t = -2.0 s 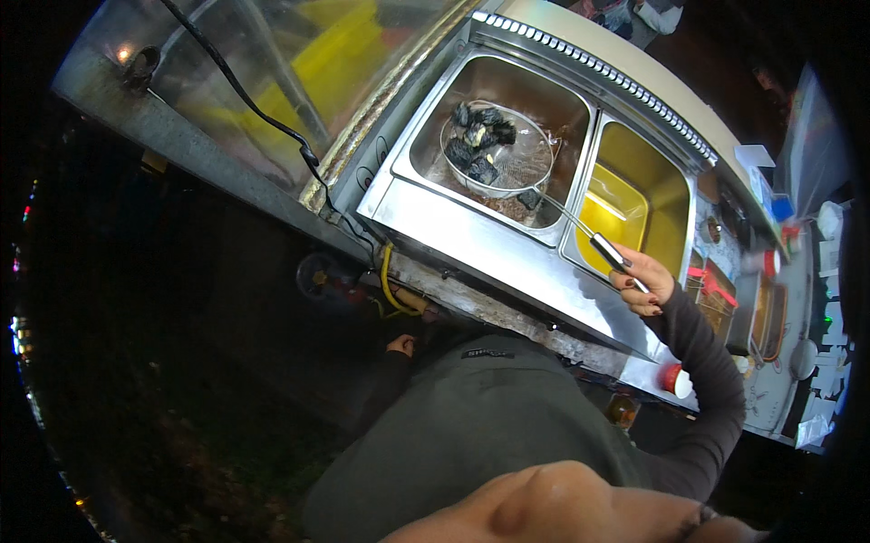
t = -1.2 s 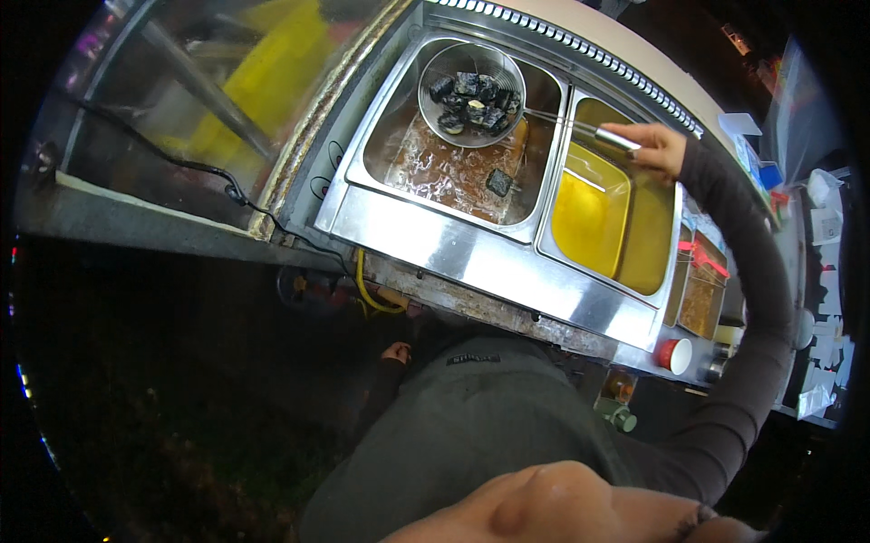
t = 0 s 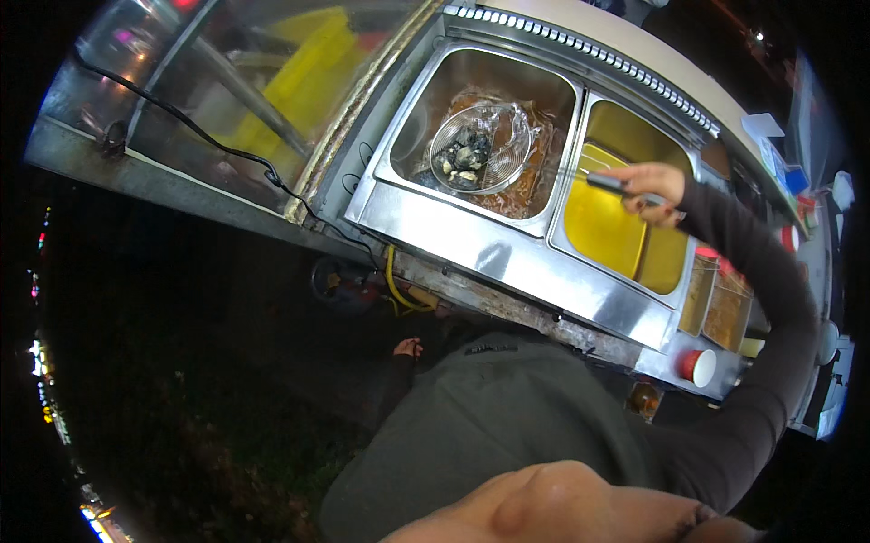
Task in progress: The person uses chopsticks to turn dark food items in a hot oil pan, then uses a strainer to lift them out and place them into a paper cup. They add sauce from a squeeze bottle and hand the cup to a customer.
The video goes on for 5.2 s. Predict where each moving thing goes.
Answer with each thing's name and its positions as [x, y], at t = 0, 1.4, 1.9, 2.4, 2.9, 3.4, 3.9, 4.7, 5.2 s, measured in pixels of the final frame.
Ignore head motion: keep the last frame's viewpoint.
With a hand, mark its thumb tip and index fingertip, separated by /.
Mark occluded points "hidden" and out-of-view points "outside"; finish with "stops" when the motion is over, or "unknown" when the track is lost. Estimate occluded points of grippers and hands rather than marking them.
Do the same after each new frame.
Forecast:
wire mesh strainer: [514, 156] [497, 168] [498, 168] [509, 137] [523, 142] [537, 125] [521, 132] [529, 140] [555, 153]
batch of black tofu cubes: [465, 157] [457, 148] [452, 158] [464, 115] [479, 107] [485, 84] [468, 95] [480, 97] [462, 92]
right hand: [632, 186]/[599, 167] [606, 246]/[582, 217] [615, 198]/[580, 181] [620, 239]/[598, 209] [620, 234]/[600, 197] [620, 237]/[603, 198] [605, 237]/[586, 197] [594, 231]/[578, 193] [612, 236]/[593, 199]

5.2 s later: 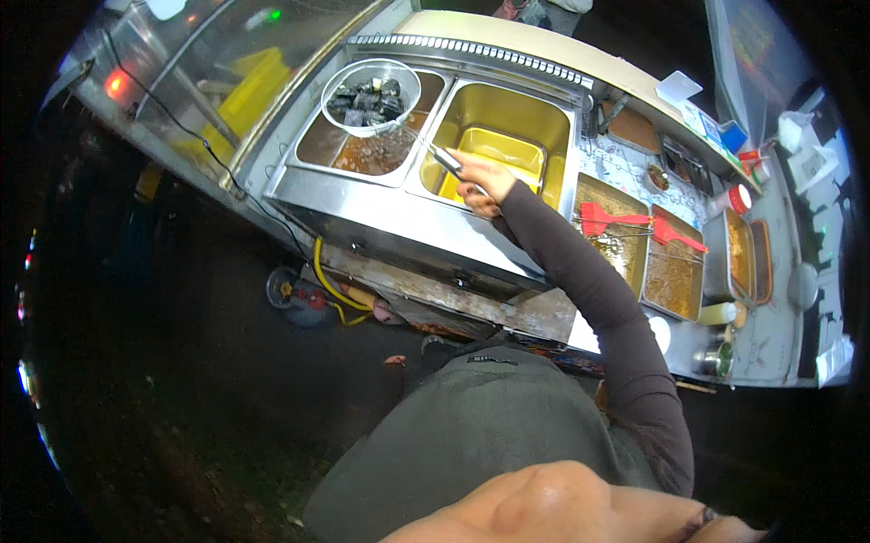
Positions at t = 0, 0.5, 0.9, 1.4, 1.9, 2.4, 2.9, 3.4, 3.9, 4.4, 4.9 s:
wire mesh strainer: [400, 119] [407, 114] [614, 133] [709, 284] [712, 272] [625, 141] [547, 102] [562, 109] stops
batch of black tofu cubes: [366, 103] [359, 97] [547, 80] [683, 260] [660, 284] stops
red silicone brush: [676, 236] [676, 236] [676, 236] [676, 236] [676, 236] [676, 236] [676, 236] [676, 236] [680, 234] [650, 216] [655, 250]
thin metal tongs: hidden hidden hidden hidden [666, 257] [666, 257] [666, 257] [666, 257] [666, 257] [667, 257] [724, 278]
left hand: [400, 359]/[406, 360] [433, 352]/[440, 354] [497, 340]/[502, 347] [624, 330]/[626, 334] [628, 322]/[628, 327] [595, 313]/[598, 317] [561, 342]/[565, 345] [619, 292]/[622, 297] [682, 241]/[678, 235] [662, 218]/[656, 218] [660, 248]/[660, 247]
right hand: [461, 175]/[446, 153] [463, 159]/[441, 139] [674, 246]/[654, 214] [709, 352]/[716, 330] [724, 354]/[727, 335] [655, 209]/[644, 197] [523, 138]/[522, 144] [679, 229]/[674, 222] [674, 242]/[673, 238] [674, 254]/[667, 249] [726, 285]/[726, 283]

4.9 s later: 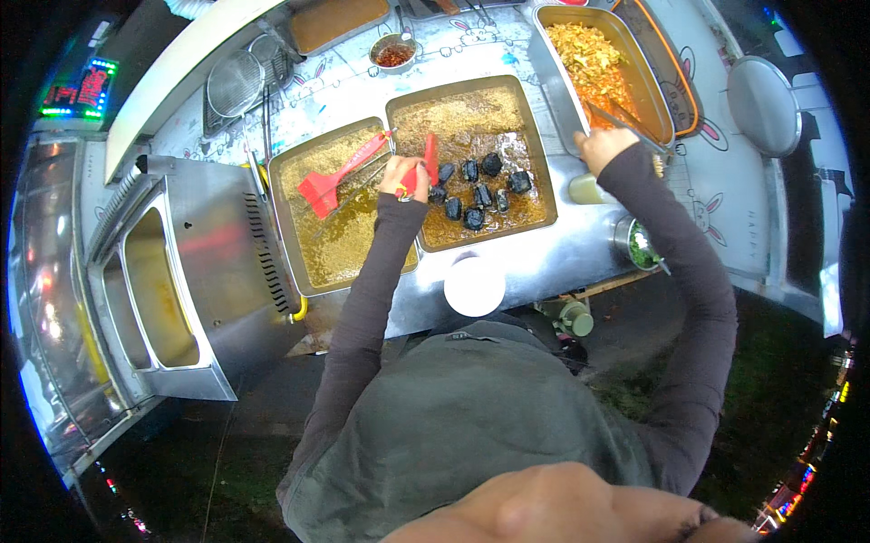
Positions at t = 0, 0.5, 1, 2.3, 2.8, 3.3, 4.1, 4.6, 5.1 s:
red silicone brush: [423, 167] [412, 167] [413, 170] [424, 157] [413, 171] [414, 168] [440, 167] [443, 160] [458, 157]
thin metal tongs: [560, 153] [541, 173] [482, 166] [458, 159] [455, 156] [473, 141] [493, 161] [493, 179] [537, 164]
left hand: [421, 166]/[422, 162] [401, 165]/[406, 162] [408, 171]/[409, 169] [420, 160]/[421, 158] [411, 172]/[410, 169] [412, 172]/[414, 169] [433, 171]/[434, 169] [433, 160]/[435, 158] [454, 158]/[456, 156]
right hand: [587, 148]/[587, 142] [589, 177]/[589, 177] [533, 170]/[528, 170] [495, 159]/[501, 161] [501, 154]/[506, 156] [517, 139]/[524, 143] [529, 173]/[532, 176] [524, 184]/[529, 186] [579, 180]/[575, 181]

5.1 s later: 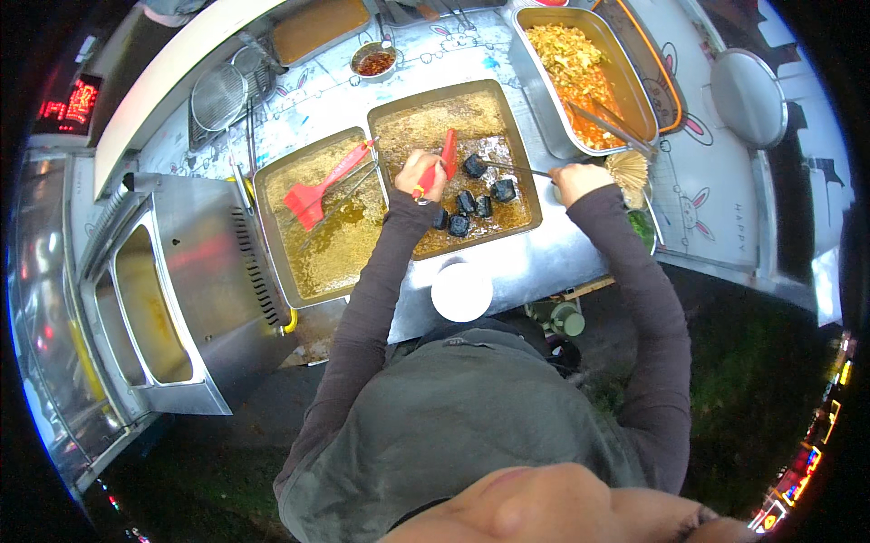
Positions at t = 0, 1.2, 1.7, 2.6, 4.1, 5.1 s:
red silicone brush: [440, 164] [423, 195] [427, 196] [425, 192] [455, 208] [435, 233]
thin metal tongs: [519, 168] [507, 197] [489, 207] [515, 199] [512, 229] [502, 229]
left hand: [436, 166]/[438, 163] [414, 197]/[417, 195] [413, 199]/[418, 200] [411, 201]/[417, 202] [449, 210]/[454, 210] [429, 240]/[432, 240]
right hand: [563, 181]/[559, 182] [556, 197]/[554, 199] [519, 211]/[518, 208] [552, 207]/[553, 209] [545, 229]/[548, 229] [541, 231]/[544, 233]

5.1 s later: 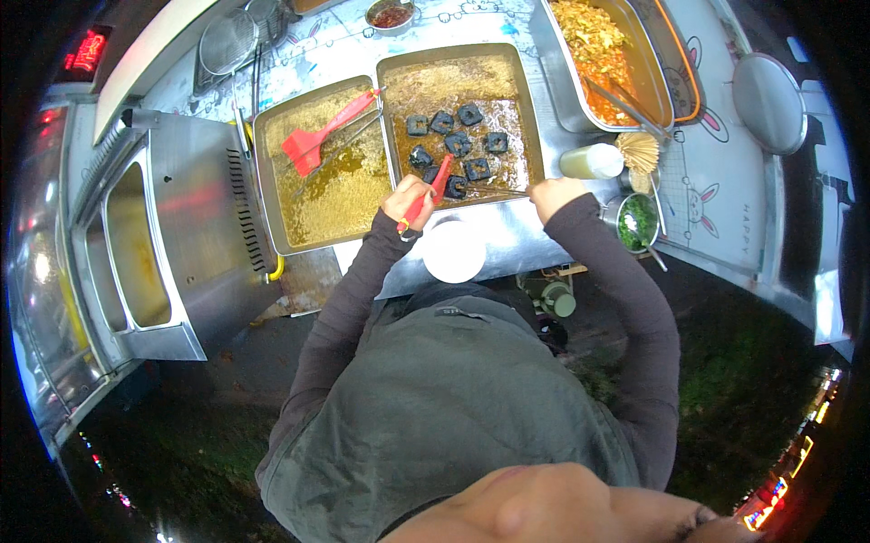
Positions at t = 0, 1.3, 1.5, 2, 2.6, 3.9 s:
red silicone brush: [434, 187] [403, 187] [400, 190] [389, 173] [401, 148] [392, 183]
thin metal tongs: [503, 191] [475, 195] [475, 183] [467, 162] [460, 143] [465, 172]
left hand: [427, 194]/[430, 194] [394, 185]/[397, 188] [388, 190]/[393, 191] [381, 173]/[384, 173] [400, 141]/[400, 140] [390, 180]/[392, 179]
right hand: [543, 198]/[546, 201] [507, 202]/[508, 203] [509, 196]/[512, 199] [501, 168]/[508, 173] [500, 154]/[503, 157] [489, 188]/[494, 189]

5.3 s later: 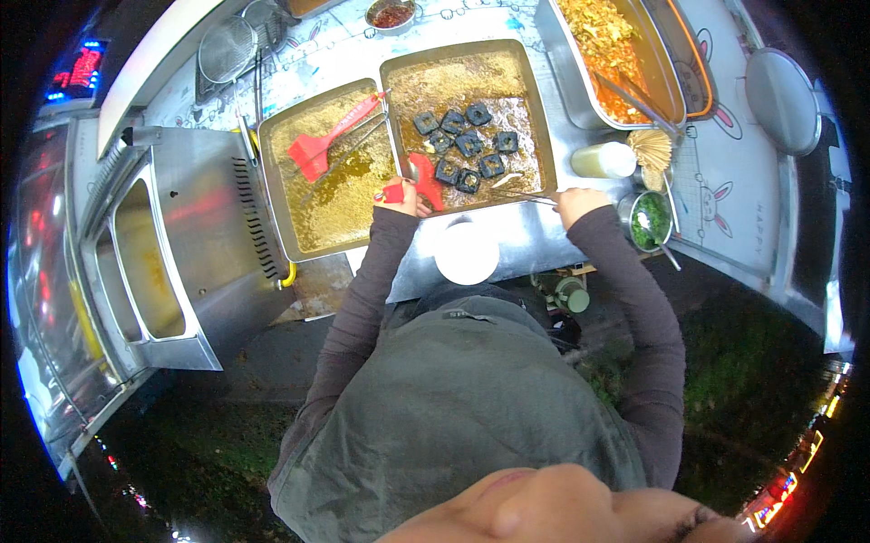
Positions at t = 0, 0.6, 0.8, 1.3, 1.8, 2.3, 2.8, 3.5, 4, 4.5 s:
red silicone brush: [417, 182] [399, 147] [404, 138] [450, 130] [418, 169] [465, 139] [422, 160] [480, 127] [414, 169] [490, 136]
thin metal tongs: [527, 198] [566, 157] [544, 133] [521, 136] [573, 189] [540, 207] [522, 128] [566, 186] [546, 179] [575, 182]
left hand: [407, 183]/[411, 185] [385, 149]/[393, 149] [402, 134]/[402, 138] [442, 127]/[450, 126] [412, 168]/[418, 168] [455, 139]/[463, 139] [414, 158]/[420, 159] [464, 123]/[472, 124] [410, 160]/[418, 163] [473, 128]/[484, 130]
right hand: [561, 205]/[564, 206] [579, 167]/[580, 166] [565, 142]/[568, 145] [545, 146]/[543, 141] [590, 198]/[592, 195] [565, 216]/[565, 215] [562, 131]/[565, 133] [589, 198]/[593, 200] [566, 200]/[565, 201] [600, 200]/[604, 204]

